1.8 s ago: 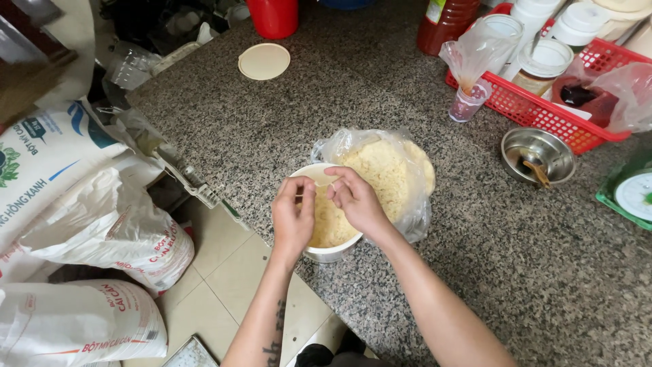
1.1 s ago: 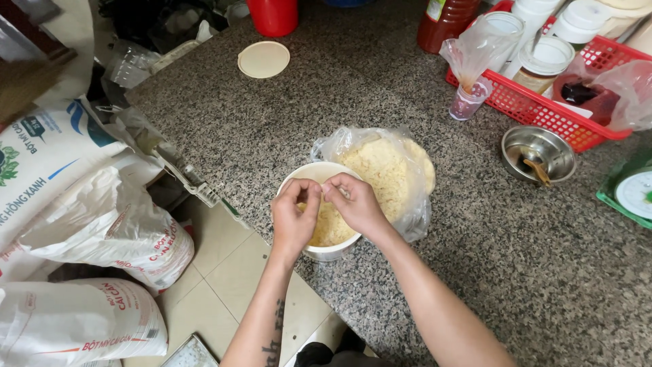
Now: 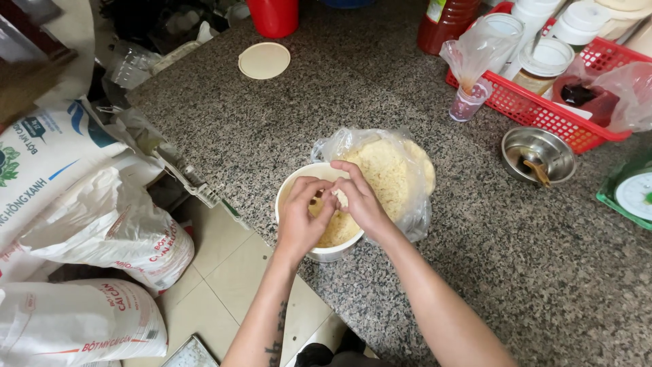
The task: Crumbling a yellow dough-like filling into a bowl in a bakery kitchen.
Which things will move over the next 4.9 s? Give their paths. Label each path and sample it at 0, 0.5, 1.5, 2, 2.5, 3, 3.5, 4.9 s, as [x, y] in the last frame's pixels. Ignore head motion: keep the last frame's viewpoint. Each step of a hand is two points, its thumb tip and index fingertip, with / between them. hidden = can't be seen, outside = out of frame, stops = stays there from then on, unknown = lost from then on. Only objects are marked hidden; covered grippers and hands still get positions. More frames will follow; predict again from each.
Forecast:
clump of pale yellow fibrous filling: [340, 199] [329, 188] [336, 188] [334, 190] [347, 190] [339, 193] [327, 191] [339, 191]
left hand: [332, 198]/[331, 185] [316, 186]/[321, 189] [295, 180]/[304, 185] [308, 185]/[315, 190] [325, 200]/[317, 181] [333, 204]/[333, 204] [312, 191]/[315, 193] [310, 188]/[315, 193]
right hand: [337, 178]/[329, 164] [336, 186]/[324, 173] [336, 181]/[329, 182] [334, 182]/[327, 188] [358, 162]/[339, 164] [338, 174]/[325, 169] [333, 186]/[327, 187] [328, 190]/[325, 190]

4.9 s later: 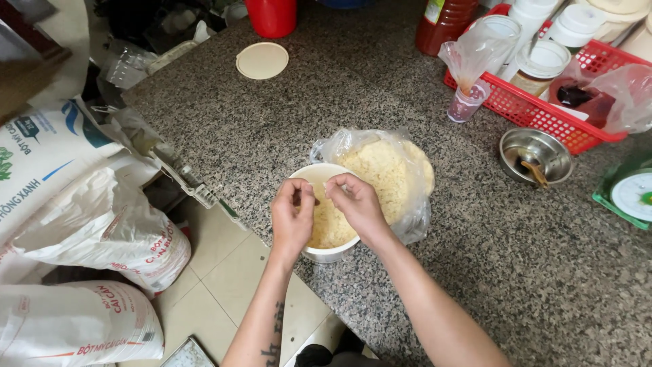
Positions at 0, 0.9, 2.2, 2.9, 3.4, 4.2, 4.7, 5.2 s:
clump of pale yellow fibrous filling: [339, 190] [343, 191] [331, 185] [330, 189] [320, 189] [314, 181] [319, 179] [317, 176]
left hand: [310, 187]/[315, 192] [315, 189]/[312, 187] [327, 191]/[326, 184] [317, 185]/[323, 181] [303, 185]/[309, 188] [309, 180]/[312, 182] [312, 184]/[313, 185] [311, 180]/[309, 180]
right hand: [328, 189]/[325, 189] [322, 191]/[333, 182] [340, 186]/[332, 170] [326, 187]/[323, 186] [325, 190]/[323, 192] [319, 176]/[313, 178] stops

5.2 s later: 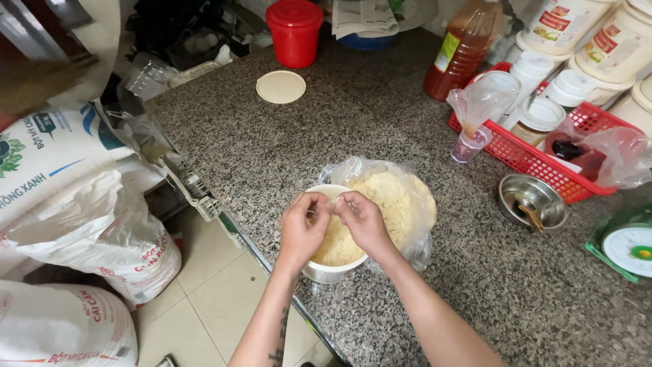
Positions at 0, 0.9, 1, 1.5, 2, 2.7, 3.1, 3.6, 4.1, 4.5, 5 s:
left hand: [331, 208]/[328, 207] [325, 202]/[328, 204] [319, 198]/[324, 201] [339, 214]/[337, 201] [331, 208]/[334, 206] [325, 201]/[330, 202] [327, 203]/[330, 205] [326, 201]/[327, 205] [321, 198]/[325, 201] [328, 202]/[329, 204] [313, 195]/[316, 201]
right hand: [340, 202]/[335, 204] [343, 197]/[337, 199] [348, 194]/[341, 195] [361, 180]/[344, 184] [341, 202]/[335, 197] [342, 201]/[335, 194] [336, 203]/[332, 205] [339, 201]/[333, 203] [340, 200]/[338, 194] [342, 200]/[336, 199] [347, 195]/[341, 196]

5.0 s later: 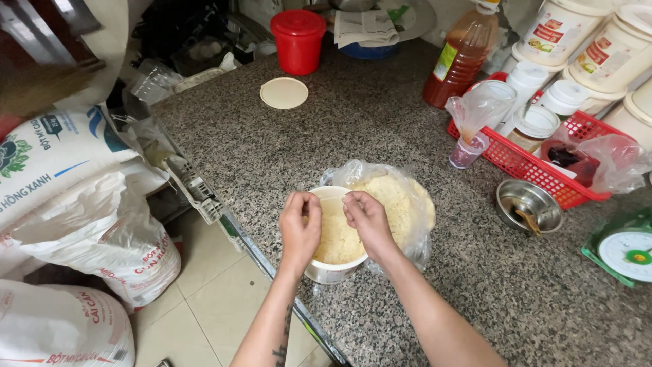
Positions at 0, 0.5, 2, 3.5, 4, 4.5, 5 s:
left hand: [315, 199]/[317, 205] [333, 208]/[328, 198] [333, 214]/[332, 202] [323, 201]/[327, 203] [327, 204]/[330, 207] [328, 204]/[331, 208] [319, 199]/[324, 203]

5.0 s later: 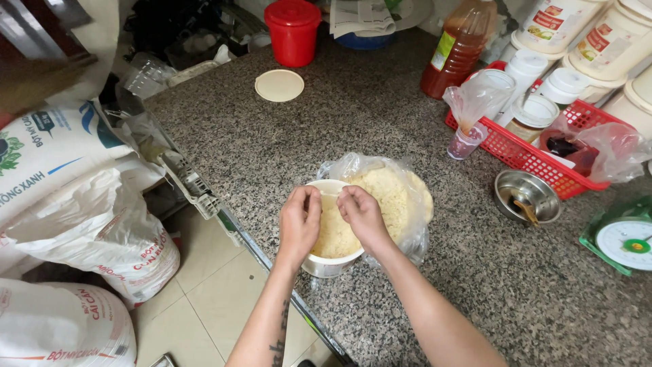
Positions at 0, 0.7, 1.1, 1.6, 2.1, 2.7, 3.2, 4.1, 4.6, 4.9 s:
left hand: [316, 193]/[320, 198] [320, 194]/[324, 202] [318, 194]/[322, 197] [323, 197]/[325, 202] [313, 195]/[317, 198] [328, 201]/[329, 205] [314, 193]/[317, 194] [322, 200]/[323, 193] [326, 203]/[328, 206] [317, 196]/[321, 197]
right hand: [344, 194]/[337, 195] [351, 191]/[346, 191] [339, 199]/[336, 198] [328, 204]/[326, 200] [343, 195]/[336, 195] [335, 200]/[333, 197] [346, 193]/[340, 195] [345, 187]/[342, 184] [341, 200]/[333, 188] [341, 200]/[335, 188]

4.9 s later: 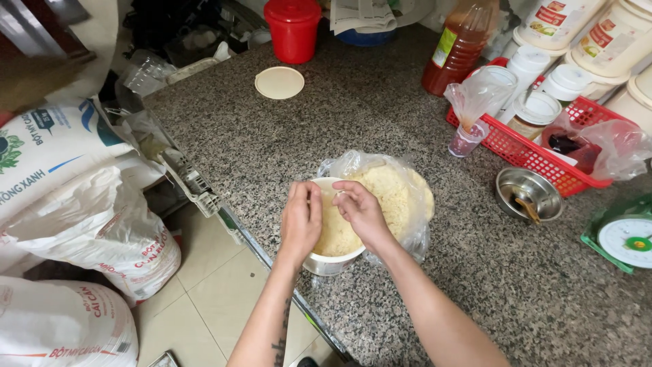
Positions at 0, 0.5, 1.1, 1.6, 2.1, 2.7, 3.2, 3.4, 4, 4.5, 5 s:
left hand: [316, 192]/[321, 194] [325, 197]/[328, 200] [310, 191]/[316, 195] [317, 193]/[320, 196] [327, 199]/[325, 194] [318, 196]/[323, 200] [326, 200]/[326, 205] [310, 194]/[314, 196] [324, 200]/[325, 203] [317, 193]/[319, 198] [313, 193]/[317, 198]
right hand: [341, 197]/[335, 184] [337, 199]/[331, 184] [337, 196]/[332, 197] [342, 191]/[336, 193] [340, 194]/[337, 196] [331, 198]/[331, 194] [335, 196]/[329, 198] [345, 190]/[338, 189] [331, 200]/[329, 197] [346, 187]/[342, 187] [347, 188]/[343, 191]

